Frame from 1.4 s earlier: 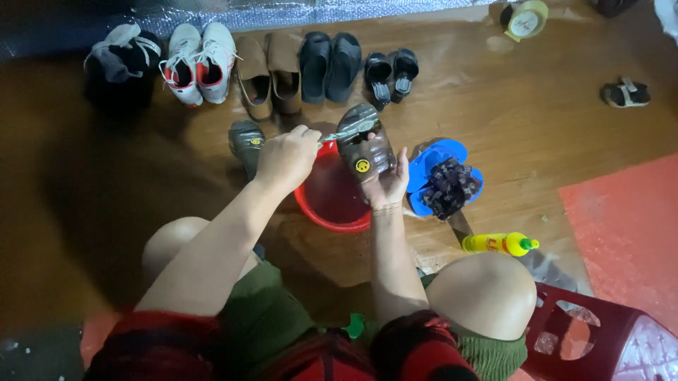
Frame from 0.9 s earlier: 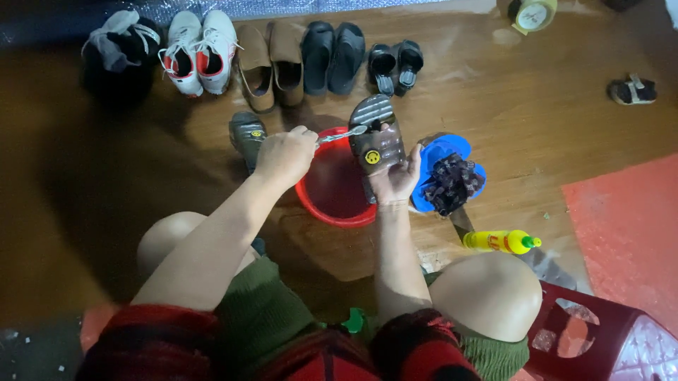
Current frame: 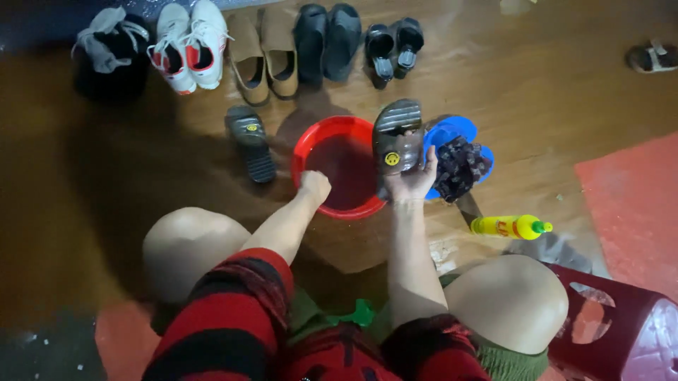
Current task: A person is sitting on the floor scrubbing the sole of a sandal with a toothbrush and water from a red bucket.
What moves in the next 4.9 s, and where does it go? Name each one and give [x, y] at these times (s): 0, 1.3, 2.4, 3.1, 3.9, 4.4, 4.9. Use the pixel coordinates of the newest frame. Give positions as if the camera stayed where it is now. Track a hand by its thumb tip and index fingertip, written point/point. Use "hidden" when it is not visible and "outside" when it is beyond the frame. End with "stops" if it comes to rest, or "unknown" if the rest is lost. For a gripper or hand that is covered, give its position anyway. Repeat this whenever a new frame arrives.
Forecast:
dark slide sandal with yellow logo: [398, 145] [379, 140] [367, 140] [366, 139] [378, 145] [387, 147] [391, 149]
white and green toothbrush: hidden [347, 127] [346, 127] [330, 115] [339, 121] [349, 128] [359, 143]
left hand: [319, 183]/[315, 184] [318, 135]/[313, 137] [318, 135]/[311, 142] [307, 123]/[299, 133] [312, 139]/[305, 144] [318, 145]/[313, 149] [329, 159]/[323, 162]
right hand: [433, 142]/[419, 137] [422, 135]/[396, 131] [409, 127]/[383, 126] [407, 128]/[378, 127] [349, 149]/[347, 139] [358, 149]/[358, 138] [361, 148]/[361, 142]

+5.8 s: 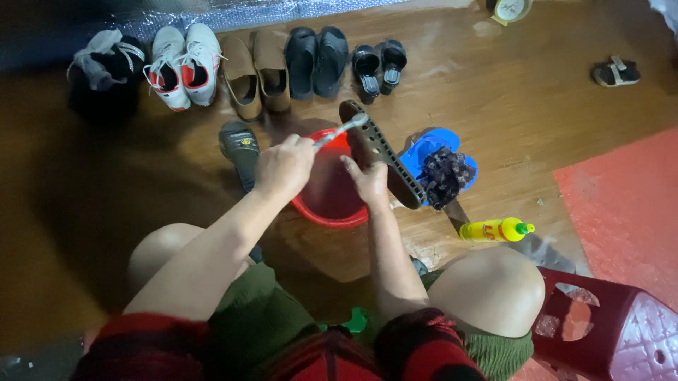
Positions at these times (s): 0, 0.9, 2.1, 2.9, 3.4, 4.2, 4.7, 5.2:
dark slide sandal with yellow logo: [378, 152] [371, 157] [361, 150] [363, 149] [371, 150] [370, 151] [363, 137] [352, 139]
white and green toothbrush: [338, 131] [326, 120] [337, 140] [330, 126] [336, 136] [334, 134] [339, 133] [352, 149]
left hand: [311, 153]/[304, 156] [304, 142]/[297, 148] [304, 155]/[297, 163] [306, 149]/[297, 153] [307, 158]/[300, 163] [306, 157]/[300, 160] [313, 155]/[307, 157] [324, 167]/[319, 171]
right hand: [336, 156]/[347, 140] [327, 169]/[345, 138] [317, 170]/[333, 152] [333, 166]/[337, 161] [323, 167]/[338, 142] [324, 168]/[345, 139] [420, 152]/[387, 131] [423, 152]/[368, 120]

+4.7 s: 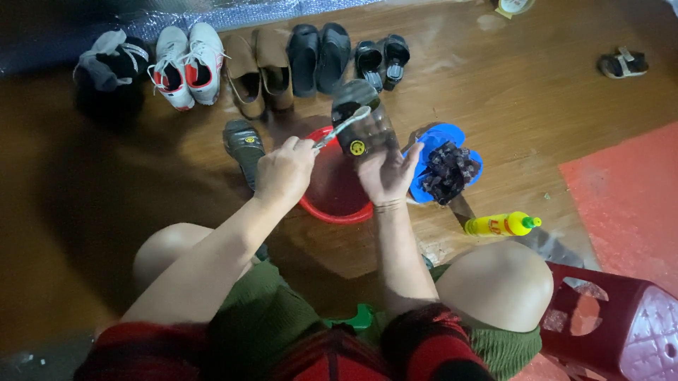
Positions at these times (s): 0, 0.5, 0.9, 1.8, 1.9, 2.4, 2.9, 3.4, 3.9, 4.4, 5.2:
dark slide sandal with yellow logo: [364, 131] [353, 134] [351, 136] [366, 131] [368, 131] [366, 132] [371, 132] [357, 136] [346, 140] [358, 138] [365, 136]
white and green toothbrush: [340, 128] [353, 144] [356, 154] [346, 142] [357, 157] [357, 158] [348, 148] [344, 135] [343, 132] [345, 135] [342, 138]
left hand: [314, 151]/[308, 153] [326, 162]/[320, 167] [327, 166]/[322, 169] [323, 158]/[316, 163] [331, 171]/[322, 175] [329, 172]/[323, 174] [326, 164]/[317, 167] [317, 154]/[311, 158] stops
right hand: [422, 146]/[388, 126] [425, 146]/[369, 114] [423, 145]/[369, 117] [439, 142]/[381, 107] [449, 136]/[382, 108] [448, 133]/[383, 116] [441, 141]/[384, 108] [434, 139]/[376, 117] [422, 142]/[362, 121] [430, 141]/[370, 113] [436, 144]/[377, 110]

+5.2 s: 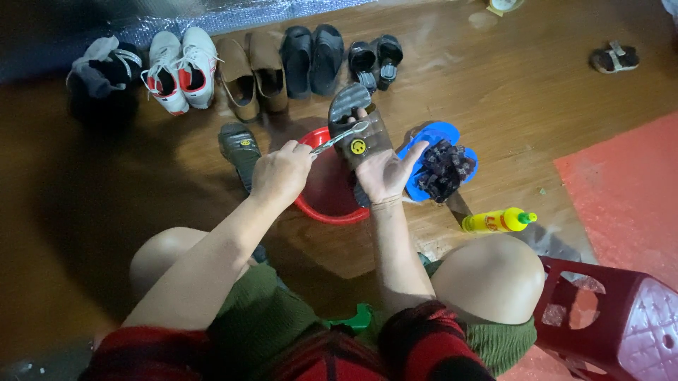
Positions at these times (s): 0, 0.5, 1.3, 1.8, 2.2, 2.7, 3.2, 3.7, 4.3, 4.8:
dark slide sandal with yellow logo: [359, 135] [368, 137] [371, 139] [365, 141] [363, 139] [365, 140] [366, 139] [381, 138] [376, 139] [384, 140]
white and green toothbrush: [337, 139] [342, 149] [329, 141] [334, 137] [341, 141] [342, 156] [338, 140] [346, 173] [344, 142] [349, 168]
left hand: [312, 155]/[305, 161] [318, 164]/[309, 170] [310, 165]/[304, 163] [315, 163]/[312, 159] [318, 166]/[316, 161] [318, 177]/[313, 175] [318, 166]/[318, 165] [329, 196]/[326, 194] [335, 170]/[334, 171] [339, 193]/[338, 197]
right hand: [429, 142]/[370, 109] [437, 142]/[385, 110] [431, 140]/[388, 115] [419, 138]/[381, 120] [416, 135]/[380, 118] [423, 138]/[379, 116] [422, 134]/[382, 116] [435, 134]/[402, 116] [426, 137]/[400, 121] [436, 136]/[410, 122]

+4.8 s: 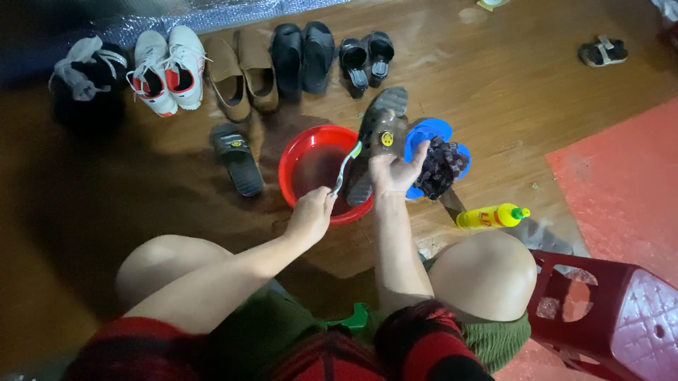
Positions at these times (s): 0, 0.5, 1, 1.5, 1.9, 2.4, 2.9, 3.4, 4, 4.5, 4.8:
dark slide sandal with yellow logo: [378, 141] [373, 144] [384, 140] [368, 138] [354, 140] [355, 136] [370, 151] [364, 157] [370, 154] stops
white and green toothbrush: [343, 169] [346, 142] [350, 166] [354, 146] [342, 135] [352, 156] [347, 153] [345, 166] [340, 155] [352, 172] [337, 147]
left hand: [334, 195]/[333, 199] [341, 167]/[338, 174] [337, 190]/[333, 197] [333, 170]/[326, 171] [315, 151]/[308, 152] [322, 170]/[316, 170] [313, 165]/[309, 166] [310, 176]/[308, 179] [308, 167]/[307, 170] [317, 188]/[318, 188] [305, 167]/[303, 166]
right hand: [430, 135]/[403, 122] [420, 135]/[399, 126] [432, 133]/[412, 123] [418, 127]/[387, 117] [408, 124]/[363, 120] [413, 124]/[364, 122] [320, 186]/[336, 136] [313, 184]/[330, 163] [330, 179]/[346, 151] [336, 176]/[342, 171] [323, 180]/[338, 153]

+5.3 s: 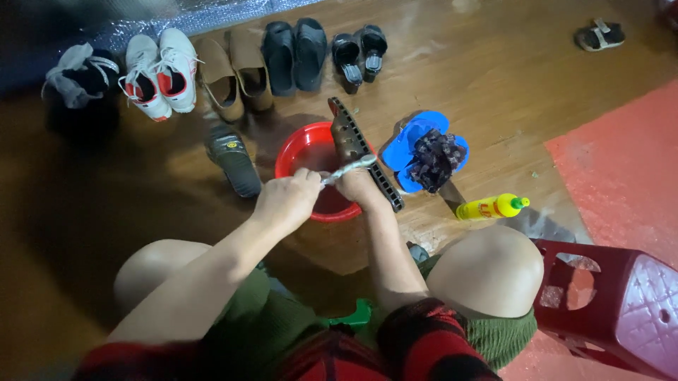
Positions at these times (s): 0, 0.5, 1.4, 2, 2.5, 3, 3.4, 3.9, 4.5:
dark slide sandal with yellow logo: [361, 152] [354, 155] [353, 159] [355, 157] [354, 161] [358, 156] [355, 156] [349, 164] [361, 156]
white and green toothbrush: [345, 169] [301, 115] [369, 202] [337, 151] [311, 118] [330, 141] [356, 180] [372, 199] [330, 144]
left hand: [311, 188]/[310, 188] [284, 138]/[278, 144] [335, 213]/[332, 210] [304, 170]/[300, 170] [288, 146]/[282, 143] [304, 166]/[296, 165] [322, 194]/[321, 193] [339, 205]/[338, 197] [300, 163]/[295, 163]
right hand: [331, 179]/[340, 176] [312, 181]/[329, 132] [319, 170]/[326, 154] [313, 186]/[334, 139] [308, 184]/[328, 137] [315, 177]/[332, 139] [317, 177]/[327, 140] [325, 185]/[329, 168] [319, 178]/[334, 150]

